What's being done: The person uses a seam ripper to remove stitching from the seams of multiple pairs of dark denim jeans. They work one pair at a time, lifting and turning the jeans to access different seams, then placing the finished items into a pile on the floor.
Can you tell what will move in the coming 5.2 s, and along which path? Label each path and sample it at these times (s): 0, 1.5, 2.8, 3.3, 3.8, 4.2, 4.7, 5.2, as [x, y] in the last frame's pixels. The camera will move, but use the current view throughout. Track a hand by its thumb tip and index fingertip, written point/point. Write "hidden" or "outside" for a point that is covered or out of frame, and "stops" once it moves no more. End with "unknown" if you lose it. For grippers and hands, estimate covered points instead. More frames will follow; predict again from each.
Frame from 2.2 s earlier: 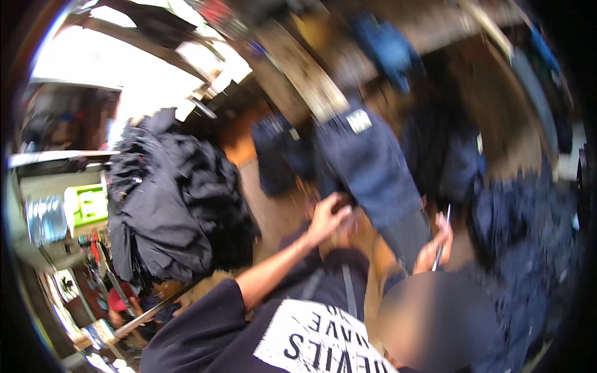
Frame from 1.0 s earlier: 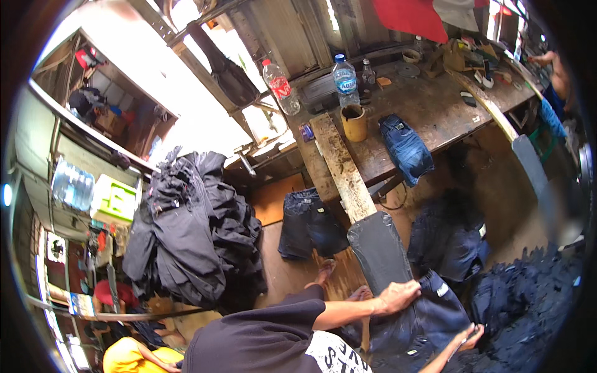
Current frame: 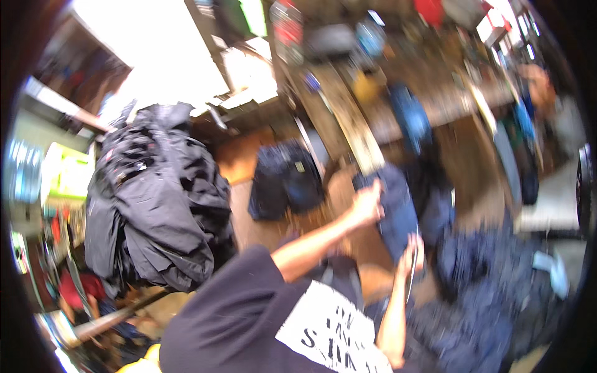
dark blue denim shorts: [392, 210] [389, 201] [389, 196] [389, 194] [388, 192] [388, 191] [392, 205] [382, 188]
black pen-shaped seam ripper tool: [412, 266] [393, 226] [396, 223] [397, 220] [398, 219] [399, 217] [414, 247] [388, 237]
left hand: [379, 211]/[379, 189] [375, 216]/[368, 191] [377, 217]/[366, 190] [379, 217]/[368, 191] [380, 215]/[370, 190] [377, 215]/[372, 192] [382, 208]/[371, 173] [387, 160]/[383, 137]
right hand: [414, 239]/[415, 235] [387, 220]/[387, 211] [389, 218]/[391, 208] [392, 216]/[393, 206] [392, 215]/[396, 205] [391, 214]/[396, 205] [403, 234]/[405, 229] [385, 227]/[388, 222]

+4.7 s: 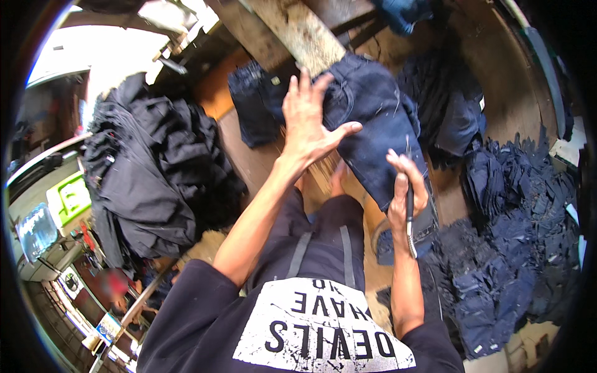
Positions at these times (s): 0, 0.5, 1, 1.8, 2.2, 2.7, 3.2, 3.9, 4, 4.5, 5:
dark blue denim shorts: [373, 121] [357, 95] [351, 100] [353, 118] [353, 118] [355, 121] [353, 122] stops
black pen-shaped seam ripper tool: [409, 194] [373, 172] [415, 198] [391, 206] [391, 205] [393, 204] [396, 201] [393, 204] [389, 206] [405, 201] [397, 209]
left hand: [359, 128]/[328, 76] [355, 52]/[338, 19] [368, 165]/[360, 161] [351, 167]/[349, 168] [343, 168]/[344, 165] [347, 166]/[347, 165] [340, 164]/[342, 165] [342, 163]/[342, 168] [345, 161]/[345, 165] [364, 157]/[359, 143] [366, 158]/[360, 139]
right hand: [392, 171]/[395, 163] [367, 157]/[370, 149] [412, 173]/[418, 160] [382, 190]/[383, 181] [383, 190]/[384, 179] [386, 188]/[388, 176] [391, 186]/[393, 174] [386, 190]/[387, 178] [383, 193]/[383, 181] [401, 187]/[403, 175] [388, 195]/[388, 184]

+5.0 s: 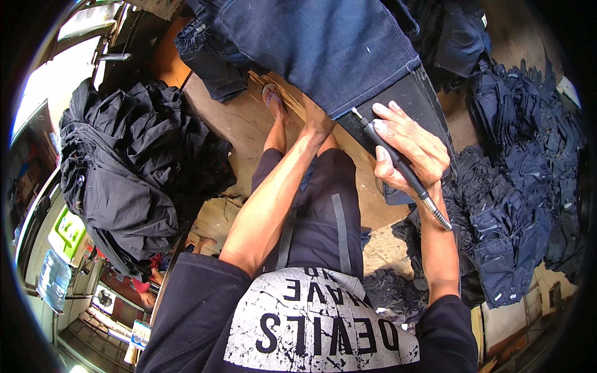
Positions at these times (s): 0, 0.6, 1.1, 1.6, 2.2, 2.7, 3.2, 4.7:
dark blue denim shorts: [315, 48] [313, 49] [313, 51] [311, 51] [313, 54] [314, 55] [316, 54] [323, 19]
black pen-shaped seam ripper tool: [398, 162] [404, 159] [409, 153] [415, 148] [423, 141] [423, 140] [412, 147] [405, 76]
left hand: [345, 87]/[332, 64] [346, 87]/[333, 61] [346, 85]/[333, 59] [346, 88]/[332, 60] [346, 92]/[331, 62] [348, 91]/[333, 61] [342, 101]/[326, 68] outside
right hand: [383, 141]/[380, 125] [391, 136]/[390, 118] [398, 132]/[398, 113] [405, 128]/[407, 107] [415, 119]/[420, 98] [416, 117]/[422, 98] [404, 128]/[404, 106] [403, 48]/[412, 42]

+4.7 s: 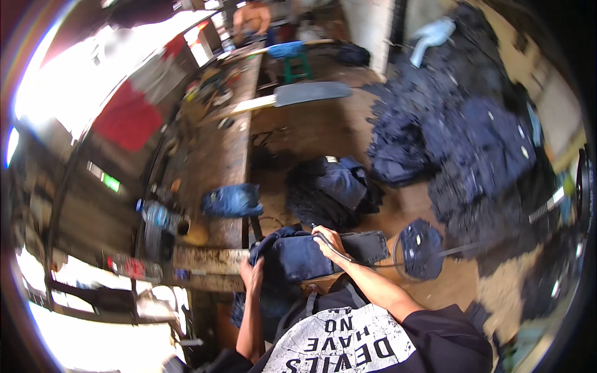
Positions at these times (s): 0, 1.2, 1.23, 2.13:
dark blue denim shorts: [294, 256] [384, 304] [370, 309] [265, 314]
black pen-shaped seam ripper tool: [326, 242] [437, 268] [435, 272] [416, 311]
left hand: [263, 261]/[257, 257] [370, 289]/[364, 289] [364, 295]/[357, 295] [301, 358]/[297, 352]
right hand: [316, 238]/[315, 234] [425, 258]/[427, 255] [421, 263]/[423, 260] [400, 297]/[403, 295]

